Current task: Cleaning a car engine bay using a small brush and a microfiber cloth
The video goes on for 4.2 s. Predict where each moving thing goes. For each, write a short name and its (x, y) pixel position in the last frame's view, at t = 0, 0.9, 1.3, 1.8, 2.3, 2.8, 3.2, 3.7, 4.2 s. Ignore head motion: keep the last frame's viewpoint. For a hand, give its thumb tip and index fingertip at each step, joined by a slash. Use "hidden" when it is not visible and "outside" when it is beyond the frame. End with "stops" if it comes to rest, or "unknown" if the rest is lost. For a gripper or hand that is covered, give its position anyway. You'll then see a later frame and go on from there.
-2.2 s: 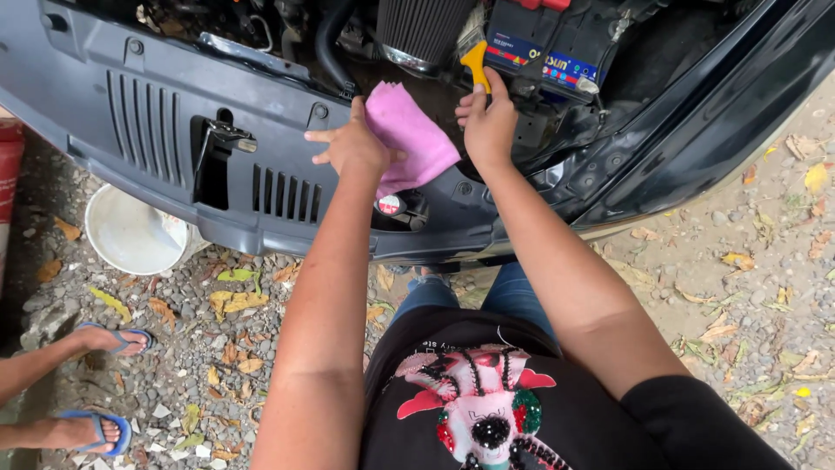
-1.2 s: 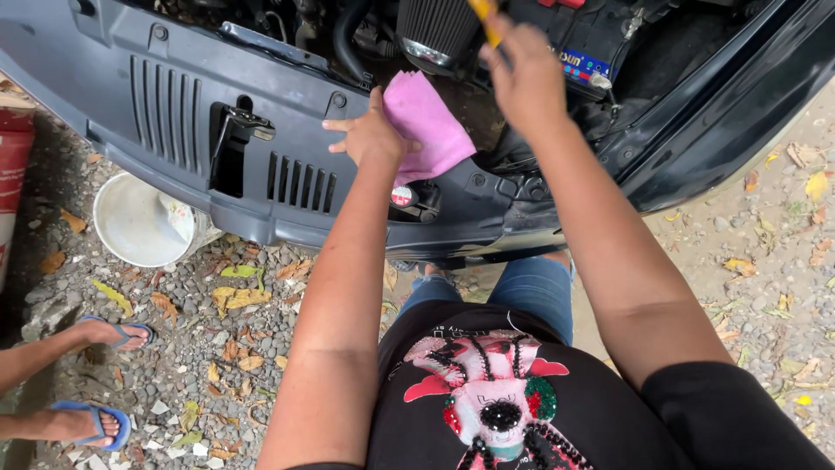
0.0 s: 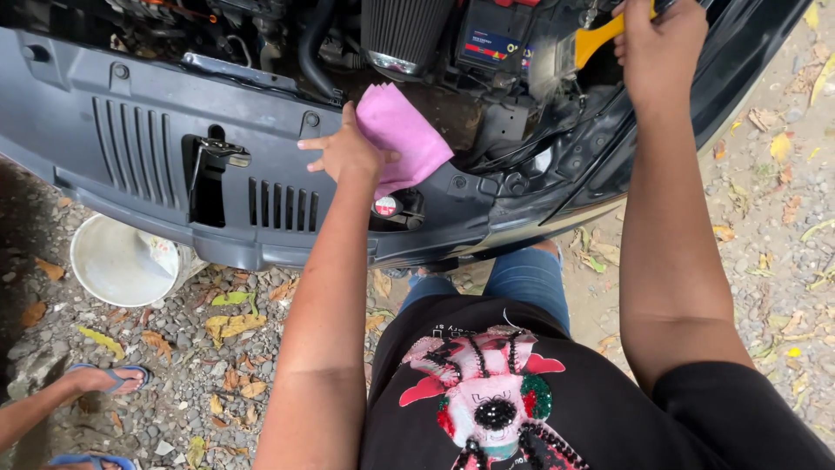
small yellow-handled brush: (586, 46) (495, 97) (472, 111) (466, 106) (465, 120) (469, 118) (478, 114) (458, 110) (485, 52)
right hand: outside/(614, 19) (450, 142)/(451, 140) (472, 131)/(471, 123) (448, 130)/(451, 130) (450, 130)/(452, 130) (457, 138)/(464, 133) (471, 134)/(476, 131) (466, 120)/(466, 108) (502, 63)/(498, 49)

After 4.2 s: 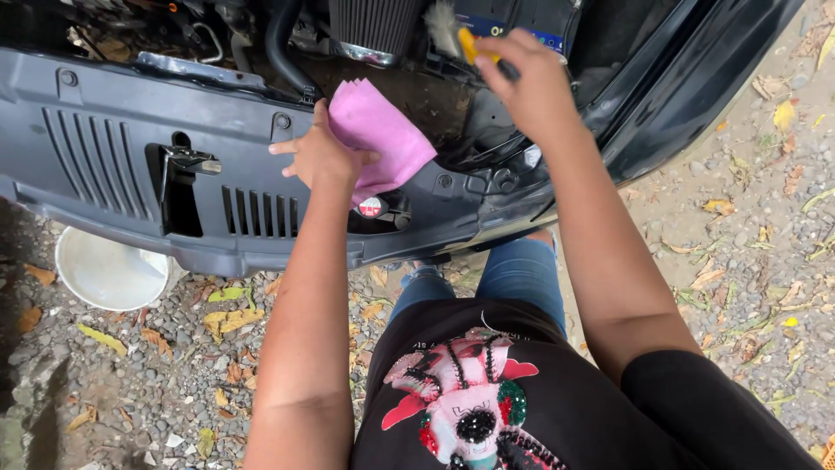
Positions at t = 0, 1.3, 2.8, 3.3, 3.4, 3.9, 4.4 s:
small yellow-handled brush: (466, 43) (481, 55) (523, 77) (517, 86) (515, 86) (526, 74) (521, 85)
right hand: (484, 55)/(480, 39) (497, 33)/(496, 29) (531, 89)/(527, 74) (517, 93)/(518, 82) (516, 93)/(517, 81) (532, 70)/(539, 57) (526, 97)/(536, 85)

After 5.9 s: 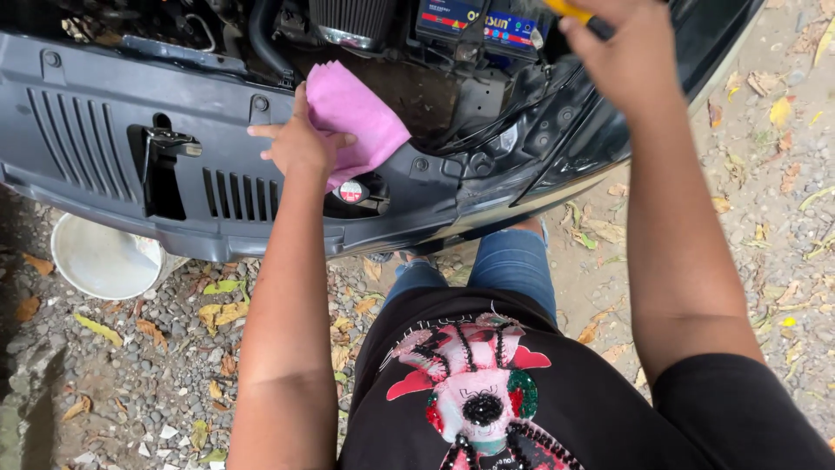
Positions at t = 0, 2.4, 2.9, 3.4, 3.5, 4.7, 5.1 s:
pink microfiber cloth: (355, 120) (364, 73) (367, 72) (365, 70) stops
left hand: (348, 138)/(296, 84) (349, 67)/(343, 76) (348, 75)/(344, 79) (347, 69)/(343, 76) (344, 66)/(343, 89) stops

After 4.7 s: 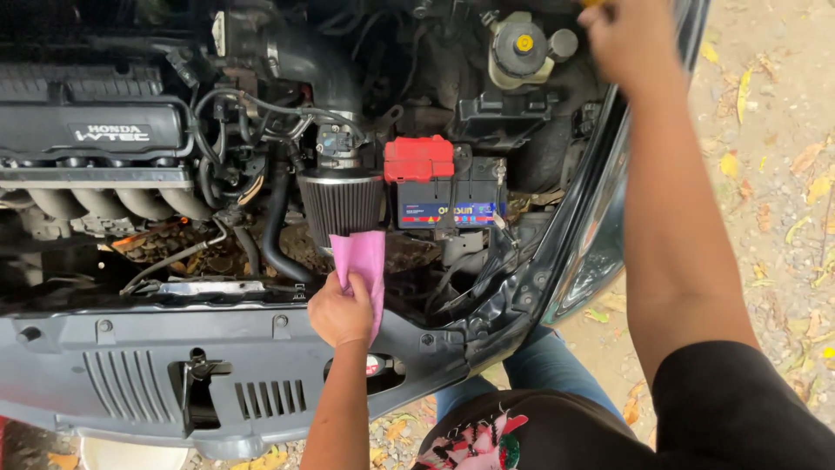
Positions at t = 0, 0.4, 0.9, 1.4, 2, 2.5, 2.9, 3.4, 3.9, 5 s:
small yellow-handled brush: (591, 5) (599, 45) (491, 149) (502, 159) (576, 77) (585, 52) (598, 65) (561, 82) hidden (472, 286)
right hand: (577, 30)/(564, 3) (601, 59)/(598, 46) (511, 175)/(505, 153) (499, 189)/(497, 172) (604, 70)/(590, 69) (586, 40)/(577, 49) (612, 44)/(617, 75) (569, 88)/(565, 84) (557, 97)/(583, 104) (480, 279)/(479, 276)

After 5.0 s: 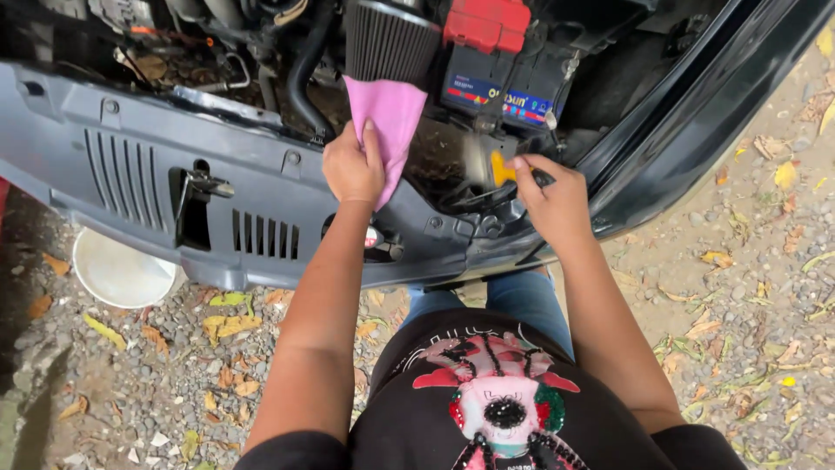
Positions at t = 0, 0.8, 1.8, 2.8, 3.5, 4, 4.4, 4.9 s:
small yellow-handled brush: (501, 168) (451, 184) (480, 187) hidden (452, 166) (463, 166) (431, 137) (447, 165)
pink microfiber cloth: (388, 127) (382, 128) (385, 124) (387, 127) (383, 125) (364, 135) (303, 134) (303, 123)
left hand: (368, 127)/(364, 143) (364, 135)/(362, 149) (365, 134)/(364, 140) (365, 135)/(365, 140) (362, 131)/(363, 146) (341, 145)/(348, 153) (285, 146)/(303, 146) (287, 134)/(301, 145)
right hand: (513, 161)/(512, 160) (455, 166)/(459, 172) (477, 189)/(487, 181) (498, 178)/(495, 177) (452, 170)/(465, 174) (461, 180)/(472, 182) (433, 163)/(432, 136) (447, 180)/(452, 172)

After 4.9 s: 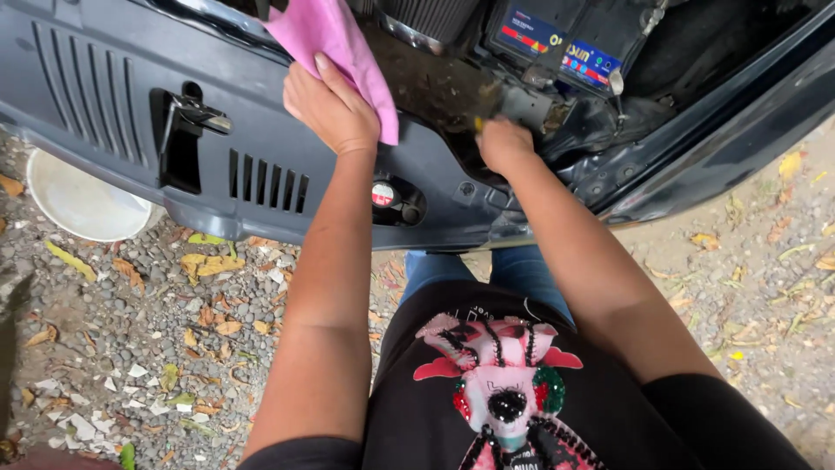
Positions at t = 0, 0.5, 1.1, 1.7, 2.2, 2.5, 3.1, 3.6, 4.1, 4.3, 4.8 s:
small yellow-handled brush: (479, 123) (500, 39) (486, 131) (482, 137) (484, 136) (495, 136) (530, 125) (540, 182) (537, 181) (534, 181) (533, 171)
pink microfiber cloth: (337, 55) (338, 52) (347, 66) (345, 50) (339, 48) (392, 104) (574, 165) (783, 141) (756, 93) outside (762, 83)
left hand: (319, 68)/(330, 83) (319, 69)/(333, 85) (320, 74)/(332, 78) (327, 68)/(335, 77) (324, 63)/(313, 56) (375, 93)/(366, 92) (567, 152)/(556, 136) (581, 168)/(571, 167) (562, 192)/(564, 185) (559, 197)/(561, 190) (556, 192)/(559, 192)
right hand: (478, 140)/(483, 132) (502, 86)/(498, 57) (487, 170)/(497, 142) (480, 166)/(489, 144) (480, 163)/(489, 144) (504, 162)/(509, 134) (584, 224)/(583, 179) (824, 171)/(817, 140) (688, 154)/(679, 103) (834, 34)/(832, 13) (693, 138)/(703, 111)

